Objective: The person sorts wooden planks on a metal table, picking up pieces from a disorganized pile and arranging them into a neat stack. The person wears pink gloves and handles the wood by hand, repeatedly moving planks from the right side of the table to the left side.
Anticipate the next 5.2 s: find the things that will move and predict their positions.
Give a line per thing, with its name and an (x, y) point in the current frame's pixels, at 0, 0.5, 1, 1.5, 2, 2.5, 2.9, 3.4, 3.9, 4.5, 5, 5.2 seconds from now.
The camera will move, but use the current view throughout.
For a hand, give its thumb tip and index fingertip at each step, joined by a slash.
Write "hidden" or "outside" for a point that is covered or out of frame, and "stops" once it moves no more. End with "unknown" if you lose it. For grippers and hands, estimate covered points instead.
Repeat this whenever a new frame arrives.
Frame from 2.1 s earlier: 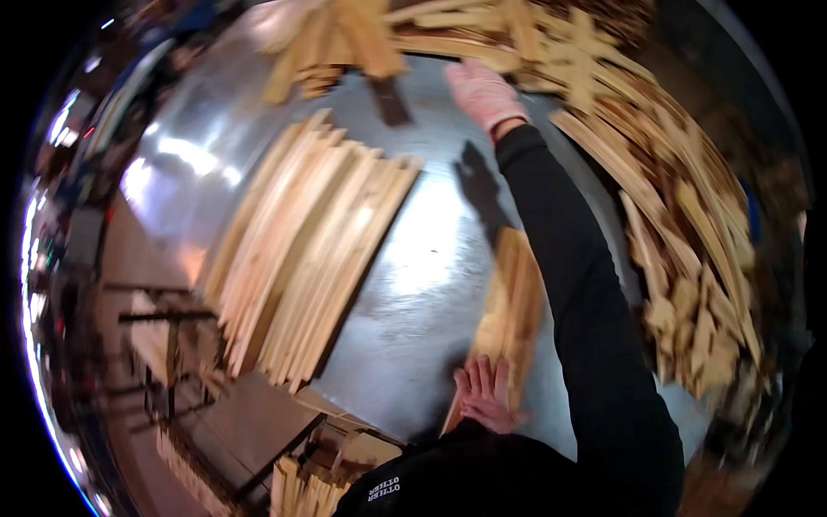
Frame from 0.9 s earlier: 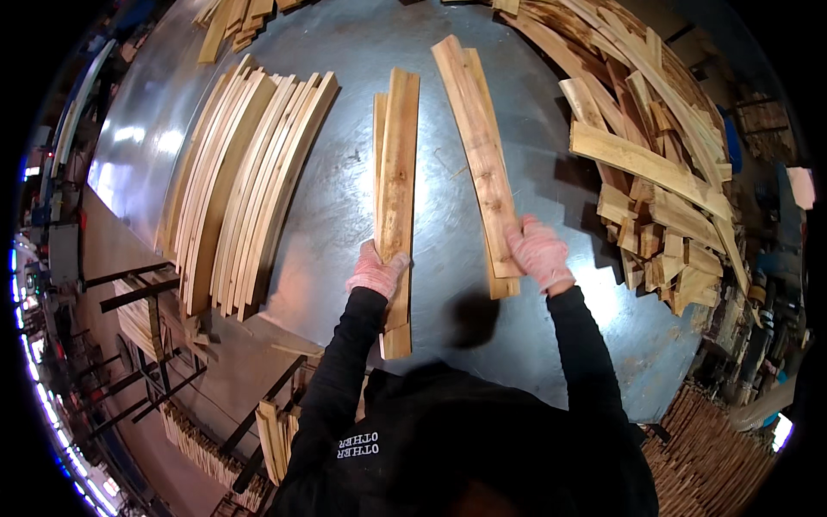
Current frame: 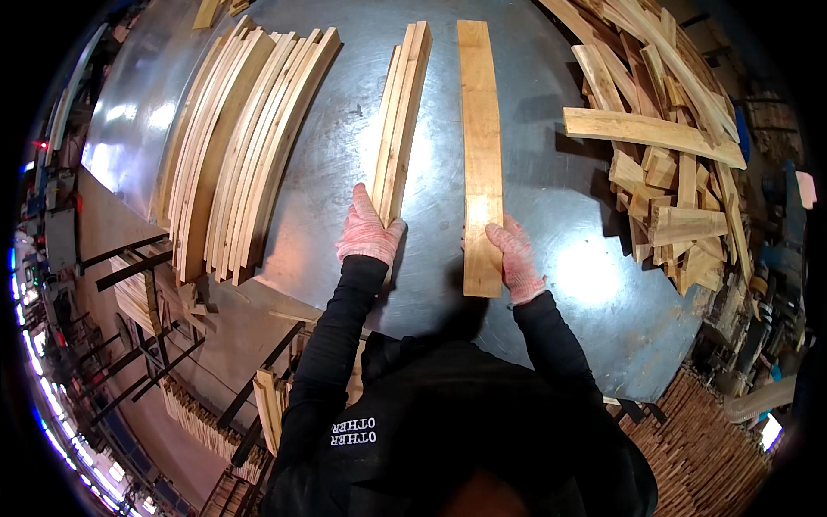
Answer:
bundle of wooden planks: (398, 149) (419, 155) (418, 154) (410, 169) (427, 158) (427, 158) (427, 158) (427, 158) (427, 158) (412, 150) (399, 173) (399, 173)
long golden plank: (482, 158) (483, 119) (499, 141) (447, 67) (421, 137) (380, 294) (378, 301) (208, 153) hidden hidden hidden hidden
long yellowish plank: hidden hidden hidden (513, 55) (513, 55) (513, 55) (513, 55) (513, 55) (513, 55) (599, 64) (570, 96) (367, 87)
left hand: (397, 223)/(352, 186) (415, 235)/(362, 195) (429, 253)/(400, 206) (400, 243)/(371, 215) (436, 260)/(435, 233) (380, 307)/(404, 254) (378, 315)/(387, 272) (215, 207)/(190, 195) (408, 248)/(366, 194) (420, 235)/(379, 200) (466, 196)/(436, 132) (324, 193)/(311, 174)
right hand: (489, 225)/(479, 210) (491, 199)/(489, 176) (502, 218)/(511, 203) (515, 181)/(521, 157) (445, 244)/(459, 203) (485, 356)/(466, 324) (501, 342)/(491, 319) (552, 154)/(560, 110) (589, 101)/(600, 97) (562, 90)/(562, 53) (502, 139)/(475, 110) (587, 131)/(601, 72)

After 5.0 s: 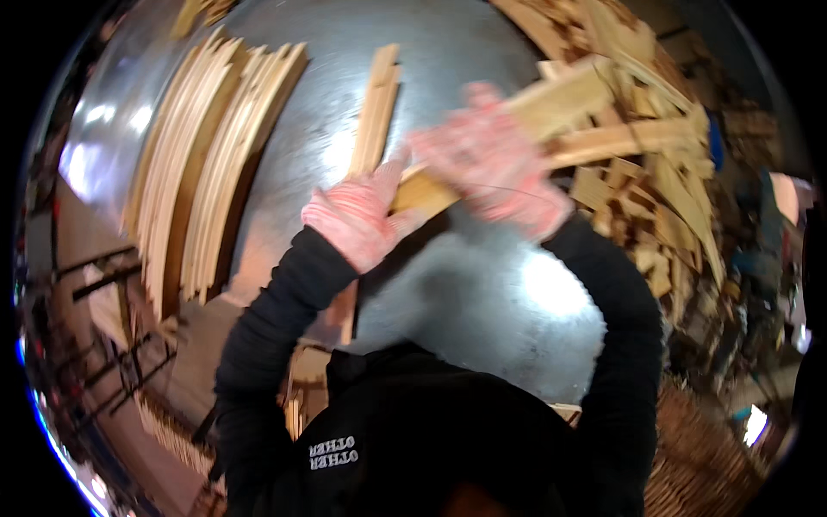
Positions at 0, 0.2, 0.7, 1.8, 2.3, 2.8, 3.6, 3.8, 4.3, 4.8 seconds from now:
bundle of wooden planks: (367, 162) (367, 162) (367, 162) (367, 162) (368, 182) (357, 176) (350, 176) stops
long yellowish plank: (504, 136) (321, 114) (187, 173) (223, 137) (204, 162) stops
light wooden plank: (607, 142) (607, 142) (607, 142) (529, 131) (394, 202) (371, 179) (366, 185) stops
orange-toned plank: hidden hidden hidden hidden (592, 99) (553, 121) (415, 127) (360, 84) hidden hidden
left hand: (418, 222)/(390, 158) (284, 217)/(271, 197) (195, 211)/(170, 193) (211, 230)/(198, 227) (384, 288)/(334, 237) (363, 274)/(317, 232) (416, 235)/(427, 205) (366, 176)/(376, 158) (384, 108)/(358, 74) (503, 166)/(496, 154)
right hand: (457, 163)/(428, 136) (545, 153)/(563, 92) (589, 232)/(589, 215) (540, 114)/(545, 109) (389, 214)/(409, 202) (568, 137)/(559, 136) (474, 189)/(469, 176) (494, 213)/(492, 200) (615, 132)/(646, 118) (634, 132)/(639, 142)

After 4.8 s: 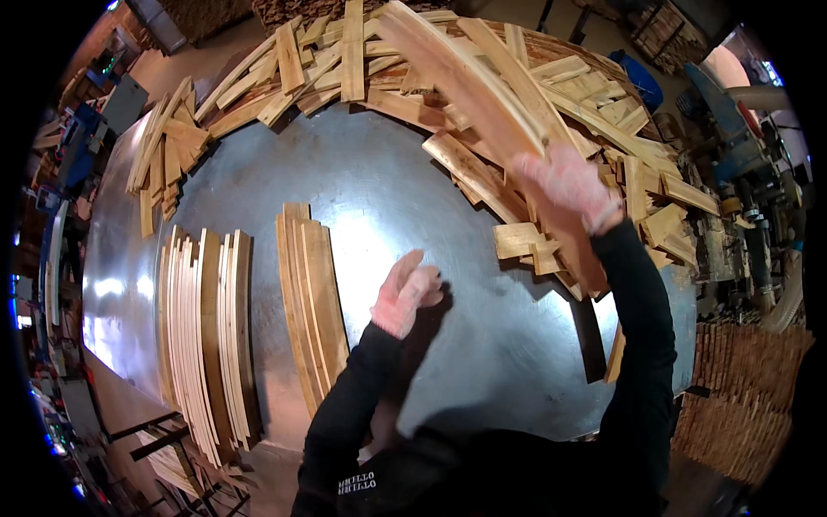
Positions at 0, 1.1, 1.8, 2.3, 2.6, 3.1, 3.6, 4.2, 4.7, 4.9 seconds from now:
bundle of wooden planks: (310, 310) (310, 310) (310, 310) (310, 310) (310, 310) (333, 327) (322, 344) (257, 345) (259, 356) (259, 356)
long pale plank: (517, 123) (424, 246) (247, 238) hidden hidden hidden hidden hidden hidden hidden
reddish knotted plank: (498, 136) (447, 251) (427, 283) (402, 289) (387, 310) (358, 331) (317, 358) hidden hidden hidden
reddish-brown plank: hidden hidden hidden hidden hidden hidden hidden (544, 145) (540, 94) (494, 175)
left hand: (417, 272)/(419, 256) (460, 338)/(427, 297) (294, 311)/(279, 284) (401, 342)/(387, 318) (408, 390)/(407, 377) (360, 376)/(317, 369) (323, 383)/(330, 364) (292, 412)/(254, 398) (370, 380)/(332, 352) (411, 317)/(417, 290)
right hand: (518, 163)/(537, 162) (429, 290)/(446, 258) (441, 329)/(426, 316) (408, 318)/(403, 299) (385, 333)/(391, 301) (364, 390)/(368, 352) (345, 368)/(342, 339) (309, 405)/(300, 381) (564, 158)/(583, 140) (495, 186)/(487, 189)

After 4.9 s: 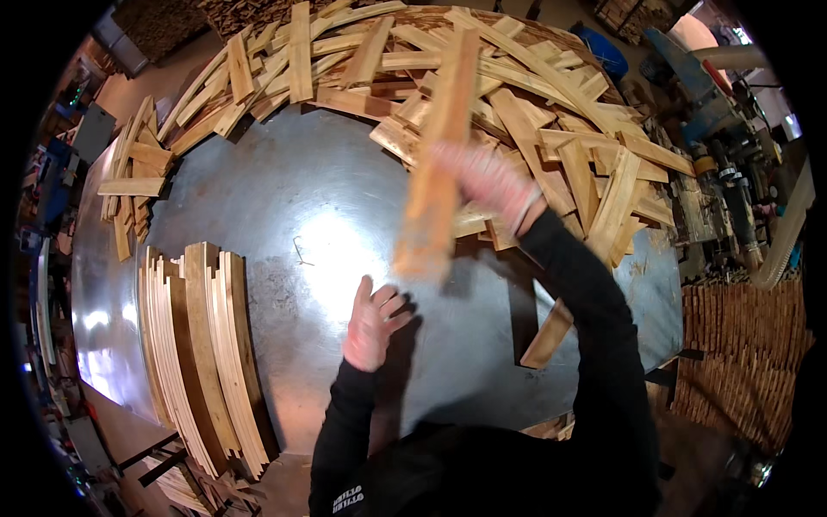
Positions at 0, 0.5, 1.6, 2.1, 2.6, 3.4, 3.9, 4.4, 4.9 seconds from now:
reddish-brown plank: (439, 155) (335, 299) (314, 323) (451, 303) (313, 338) stops
pale grained plank: (614, 213) (614, 213) (615, 222) (421, 304) (331, 297) (331, 297) (331, 297) (374, 270) (342, 300)
golden-brown plank: hidden hidden (619, 293) (619, 293) (529, 369) (326, 368) (258, 359) (348, 353) hidden
bunch of knotty planks: hidden hidden hidden hidden hidden (565, 361) (564, 456) (428, 324) (399, 312)
left hand: (368, 307)/(377, 280) (354, 379)/(358, 338) (347, 372)/(331, 342) (472, 358)/(464, 335) (469, 352)/(467, 342) (357, 341)/(346, 337) (298, 334)/(285, 320) (363, 320)/(341, 308) (316, 352)/(311, 347)
right hand: (437, 165)/(431, 170) (463, 108)/(479, 90) (543, 238)/(599, 220) (491, 310)/(529, 272) (504, 334)/(510, 303) (585, 374)/(564, 362) outside (452, 405)/(481, 376) (382, 370)/(381, 327)

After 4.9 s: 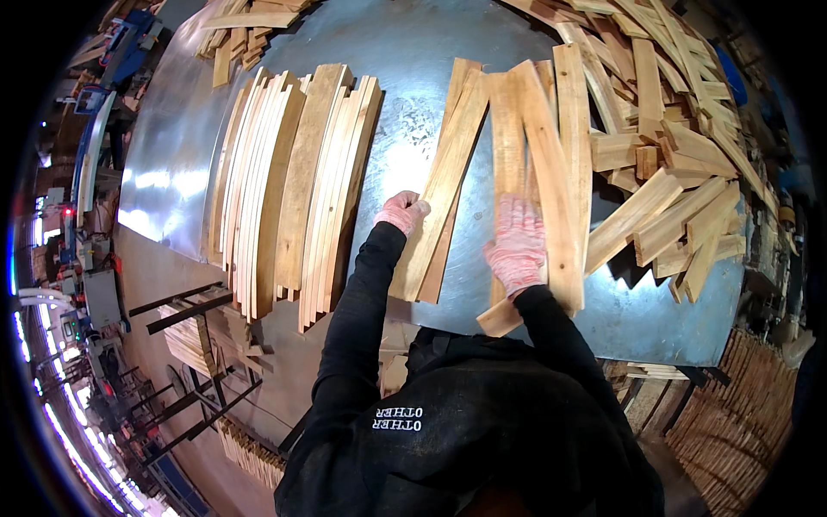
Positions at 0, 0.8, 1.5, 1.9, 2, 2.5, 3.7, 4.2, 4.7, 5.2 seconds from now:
reddish-brown plank: (446, 187) (446, 187) (446, 187) (455, 167) (442, 170) (446, 184) (412, 200) (406, 181) (403, 186) (397, 198)
pale grained plank: (442, 181) (474, 169) (485, 178) hidden hidden hidden hidden hidden hidden hidden
bunch of knotty planks: (543, 181) (548, 178) (548, 178) (548, 178) (548, 178) (525, 187) (426, 207) (423, 182) (418, 185) (409, 195)
brown plank with pale edge: hidden hidden hidden hidden hidden hidden (514, 178) (498, 175) (464, 182) (420, 93)
left hand: (425, 206)/(417, 202) (456, 205)/(457, 196) (461, 184)/(467, 170) (459, 277)/(431, 232) (451, 271)/(418, 235) (446, 252)/(455, 243) (435, 264)/(399, 241) (424, 270)/(379, 238) (420, 269)/(373, 238) (450, 234)/(457, 243)
right hand: (491, 241)/(509, 197) (478, 261)/(477, 241) (501, 322)/(498, 288) (549, 22)/(567, 0) (533, 122)/(576, 85) (526, 219)/(541, 208) (475, 226)/(491, 218) (495, 190)/(507, 172) (462, 196)/(443, 170) (514, 137)/(505, 116)

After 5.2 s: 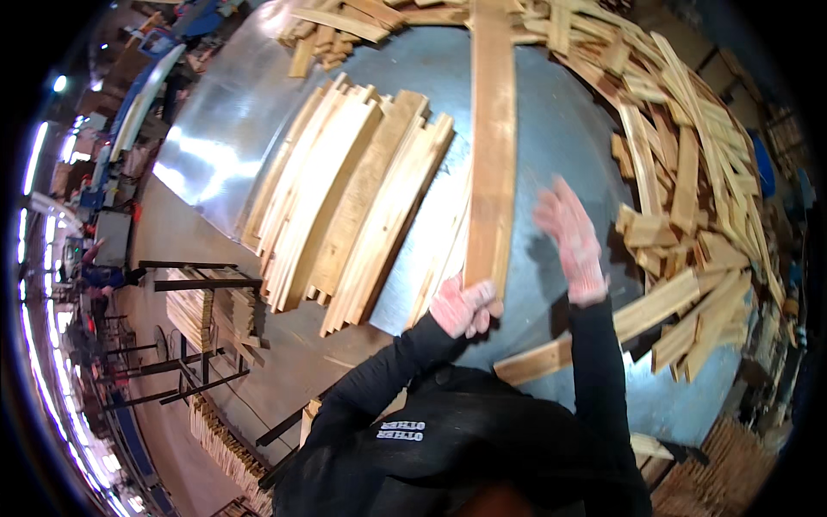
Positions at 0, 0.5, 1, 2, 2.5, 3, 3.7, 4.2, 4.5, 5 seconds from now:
bundle of wooden planks: (390, 222) (390, 222) (390, 222) (390, 222) (390, 222) (379, 218) (292, 152) (298, 162) stops
reddish-brown plank: (439, 246) (439, 246) (440, 219) (462, 237) (402, 236) (400, 232) (313, 169) hidden hidden hidden
bunch of knotty planks: (452, 239) (452, 239) (455, 223) (477, 247) (412, 238) (410, 227) (320, 159) (315, 173) stops
tan knotted plank: (610, 330) (607, 319) (605, 298) (491, 249) (426, 237) (428, 221) (333, 159) (326, 179) stops
pair of yellowish planks: hidden hidden hidden hidden hidden hidden hidden (714, 251) (702, 257) (534, 262)
left hand: (490, 283)/(493, 292) (452, 158)/(409, 124) (448, 282)/(409, 244) (450, 296)/(444, 282) (335, 248)/(277, 215) (337, 264)/(298, 215) (286, 252)/(262, 230) (416, 239)/(419, 212) (589, 304)/(592, 288) (523, 236)/(530, 232)
right hand: (563, 207)/(556, 185) (588, 338)/(607, 335) (555, 323)/(562, 315) (465, 269)/(486, 242) (411, 264)/(452, 238) (400, 272)/(449, 244) (303, 224)/(327, 208) (705, 265)/(725, 265) (680, 347)/(695, 336) (677, 292)/(695, 252)

